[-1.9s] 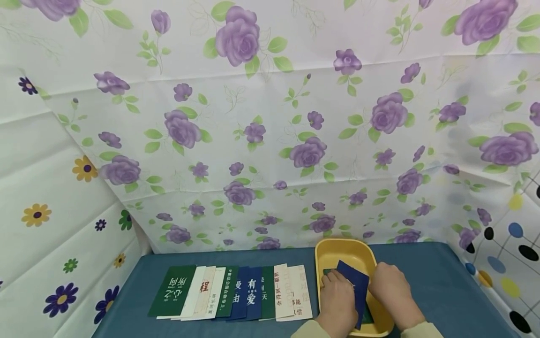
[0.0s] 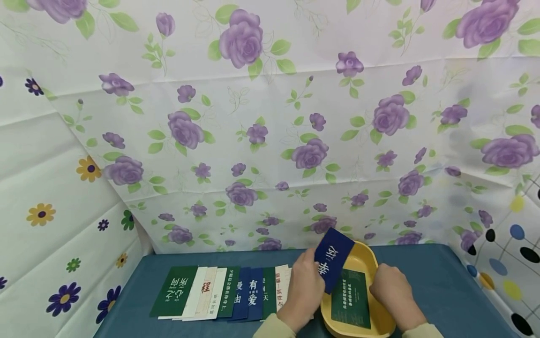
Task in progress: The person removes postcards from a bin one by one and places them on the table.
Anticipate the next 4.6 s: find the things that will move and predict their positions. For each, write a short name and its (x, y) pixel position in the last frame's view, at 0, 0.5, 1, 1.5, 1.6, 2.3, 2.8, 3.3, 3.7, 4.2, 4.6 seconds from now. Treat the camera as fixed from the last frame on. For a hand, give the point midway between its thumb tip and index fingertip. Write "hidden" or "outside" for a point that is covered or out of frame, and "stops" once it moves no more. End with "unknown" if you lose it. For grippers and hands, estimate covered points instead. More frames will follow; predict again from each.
dark blue postcard with white characters: (332, 259) (278, 242) (230, 236) (198, 240) (192, 242) (164, 259) (163, 280) (166, 288) stops
left hand: (313, 253) (262, 239) (215, 234) (184, 239) (178, 240) (149, 258) (148, 278) (151, 290) (154, 290) (215, 245) (292, 254)

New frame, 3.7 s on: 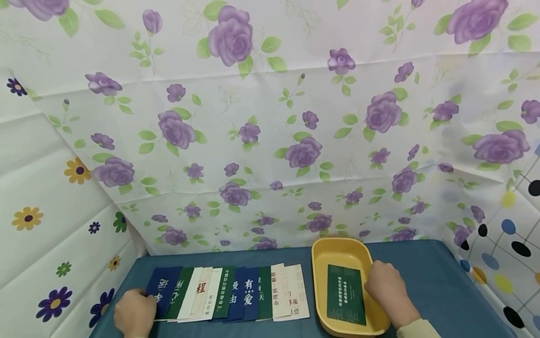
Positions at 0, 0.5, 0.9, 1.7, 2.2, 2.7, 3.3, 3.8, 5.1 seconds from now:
dark green postcard with small white text: (345, 294) (345, 294) (345, 294) (348, 294) (350, 293) (350, 290) (351, 284) (350, 280) (234, 243)
left hand: (148, 292) (209, 245) (287, 253) (336, 282) (343, 296) (338, 292) (335, 273) (333, 280) (218, 242)

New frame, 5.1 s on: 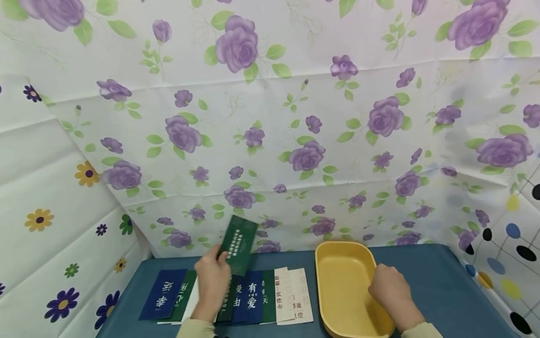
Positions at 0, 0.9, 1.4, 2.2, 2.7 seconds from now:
dark green postcard with small white text: (238, 245) (155, 267) (147, 288) (151, 293) hidden
left hand: (222, 244) (137, 269) (131, 291) (135, 302) unknown

